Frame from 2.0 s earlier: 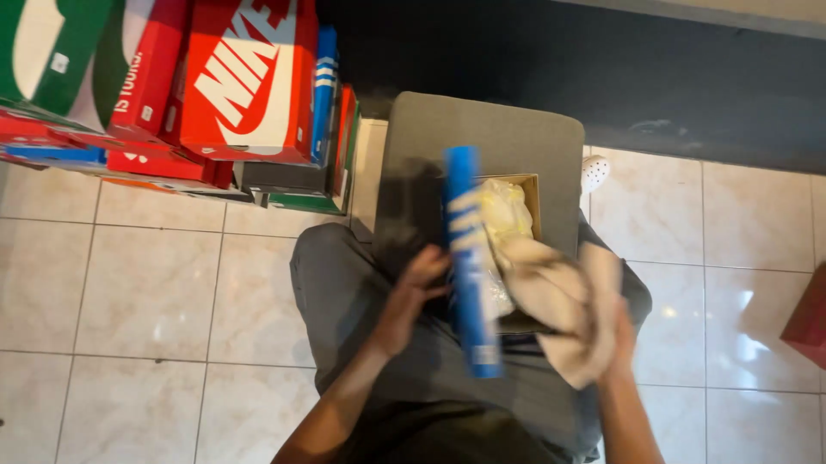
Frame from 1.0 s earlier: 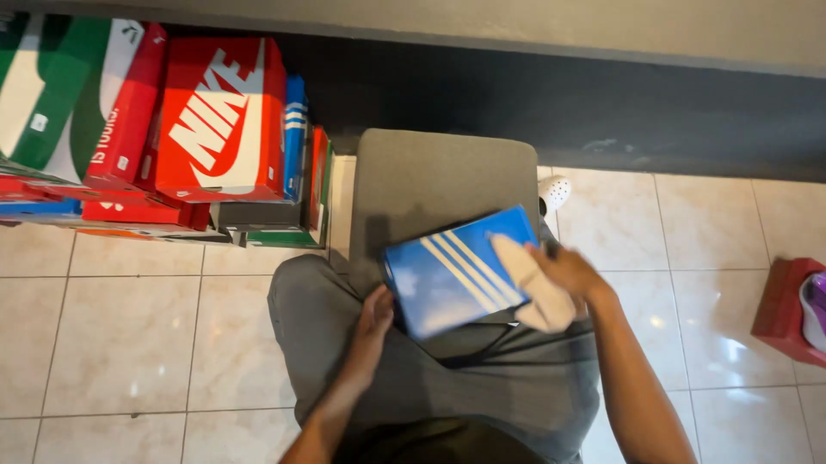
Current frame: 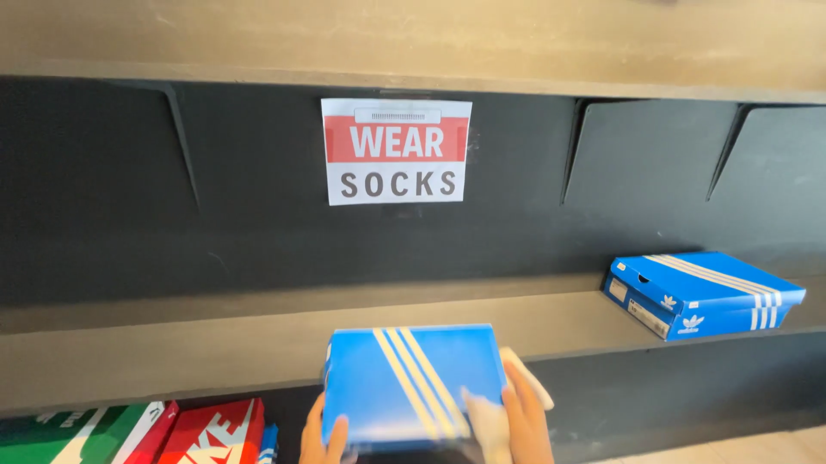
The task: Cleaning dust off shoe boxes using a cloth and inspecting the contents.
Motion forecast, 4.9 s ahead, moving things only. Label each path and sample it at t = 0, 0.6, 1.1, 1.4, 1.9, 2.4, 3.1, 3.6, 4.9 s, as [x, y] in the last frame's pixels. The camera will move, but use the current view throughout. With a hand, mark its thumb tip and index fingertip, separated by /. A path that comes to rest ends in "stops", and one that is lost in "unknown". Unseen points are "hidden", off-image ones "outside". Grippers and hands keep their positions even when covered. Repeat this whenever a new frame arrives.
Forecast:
blue Adidas shoe box: [413, 391] [466, 317] [519, 303] [567, 300] hidden hidden hidden hidden hidden
beige cloth: [506, 410] [419, 349] [522, 345] [569, 341] [553, 421] outside outside outside outside
red-orange Nike shoe box: [213, 436] [213, 436] [213, 436] [213, 436] [213, 436] [213, 436] [191, 438] [231, 427] outside
left hand: [342, 393]/[331, 384] [390, 405]/[384, 362] unknown
right hand: [505, 396]/[503, 375] [422, 347]/[401, 330] [522, 310]/[508, 299] [577, 311]/[562, 293] [571, 443]/[572, 426] outside outside outside outside

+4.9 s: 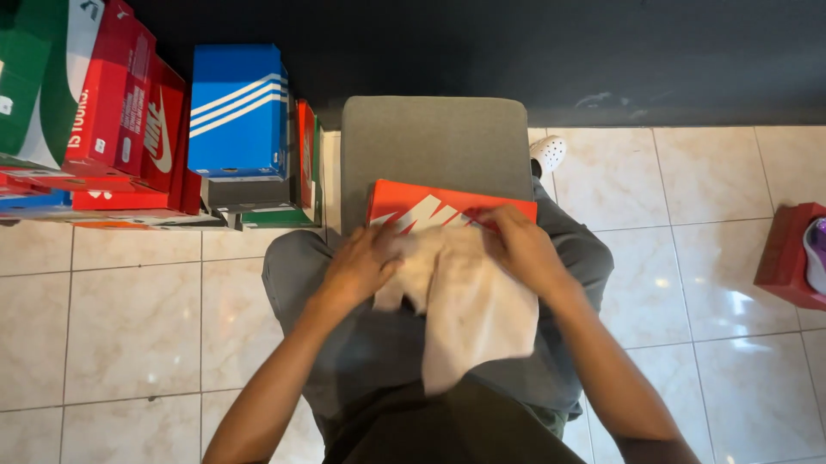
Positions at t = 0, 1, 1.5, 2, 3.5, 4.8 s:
beige cloth: [462, 294] [445, 227] [449, 236] [446, 239] [453, 254] [437, 189]
red-orange Nike shoe box: [452, 226] [459, 240] [456, 234] [455, 227] [472, 225] [456, 239]
left hand: [402, 262]/[398, 223] [416, 223]/[408, 181] [422, 231]/[419, 187] [423, 235]/[420, 196] [412, 294]/[415, 273] [417, 202]/[404, 161]
right hand: [484, 236]/[479, 219] [458, 213]/[465, 179] [447, 225]/[451, 195] [445, 244]/[449, 218] [490, 274]/[490, 252] [466, 207]/[479, 173]

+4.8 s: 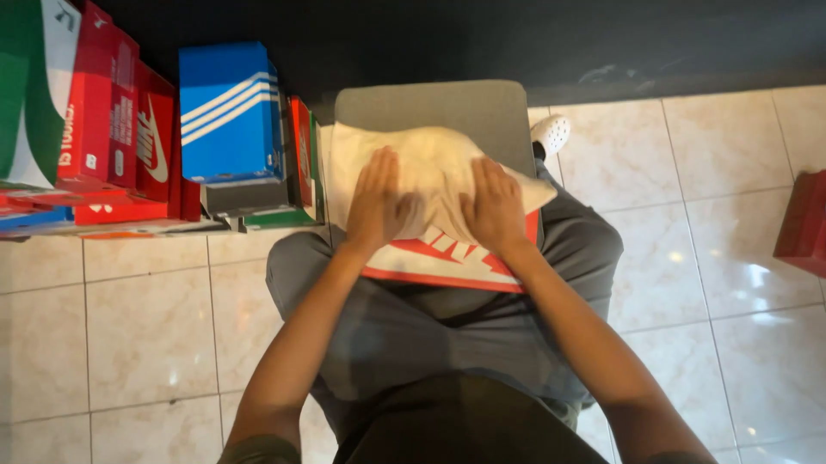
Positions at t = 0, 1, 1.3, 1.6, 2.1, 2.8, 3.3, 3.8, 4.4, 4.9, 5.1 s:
beige cloth: [432, 180] [433, 215] [432, 218] [438, 215] [477, 210] [481, 192] [352, 206] [413, 281] [488, 160] [462, 210] [448, 152]
red-orange Nike shoe box: [449, 238] [452, 268] [451, 268] [449, 262] [449, 263] [437, 241] [413, 224] [450, 225] [452, 229] [452, 256] [444, 221]
left hand: [412, 195]/[396, 155] [440, 203]/[430, 216] [436, 206]/[423, 220] [394, 200]/[386, 212] [485, 208]/[468, 219] [471, 195]/[466, 179] [328, 232]/[316, 215] [416, 318]/[395, 294] [440, 176]/[432, 160] [424, 208]/[413, 192] [405, 140]/[392, 125]
right hand: [463, 197]/[475, 161] [442, 206]/[459, 222] [436, 218]/[449, 217] [473, 219]/[489, 220] [502, 207]/[508, 193] [489, 209]/[518, 171] [362, 212]/[363, 170] [447, 301]/[445, 262] [473, 172]/[502, 135] [500, 206]/[511, 195] [477, 151]/[491, 141]

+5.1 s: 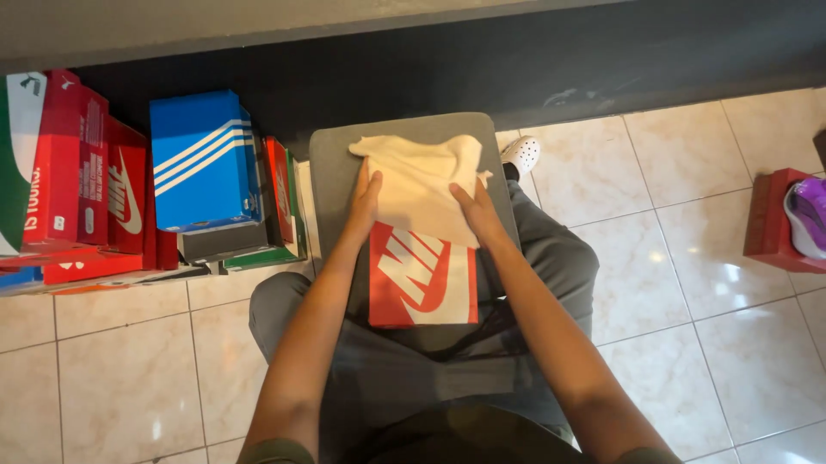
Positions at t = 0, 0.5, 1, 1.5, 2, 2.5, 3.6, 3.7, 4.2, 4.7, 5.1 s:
beige cloth: [422, 184] [435, 303] [428, 225] [432, 257] [436, 249] [436, 259] [449, 272] [455, 269] [451, 272] [457, 274] [446, 283]
red-orange Nike shoe box: [423, 251] [436, 269] [429, 273] [430, 274] [439, 269] stops
left hand: [379, 176]/[365, 161] [385, 309]/[373, 286] [384, 207]/[375, 188] [382, 235]/[384, 216] [372, 245]/[369, 222] [379, 263]/[385, 241] [385, 287]/[391, 293] [385, 287]/[390, 294] [385, 285]/[392, 294] [386, 286]/[394, 295] [388, 283]/[394, 288]
right hand: [449, 182]/[463, 171] [461, 302]/[472, 275] [451, 197]/[472, 189] [495, 218]/[470, 218] [500, 208]/[482, 195] [499, 269]/[474, 273] [550, 277]/[542, 243] [549, 277]/[542, 241] [553, 279]/[554, 234] [553, 250]/[559, 218] [524, 293]/[520, 253]

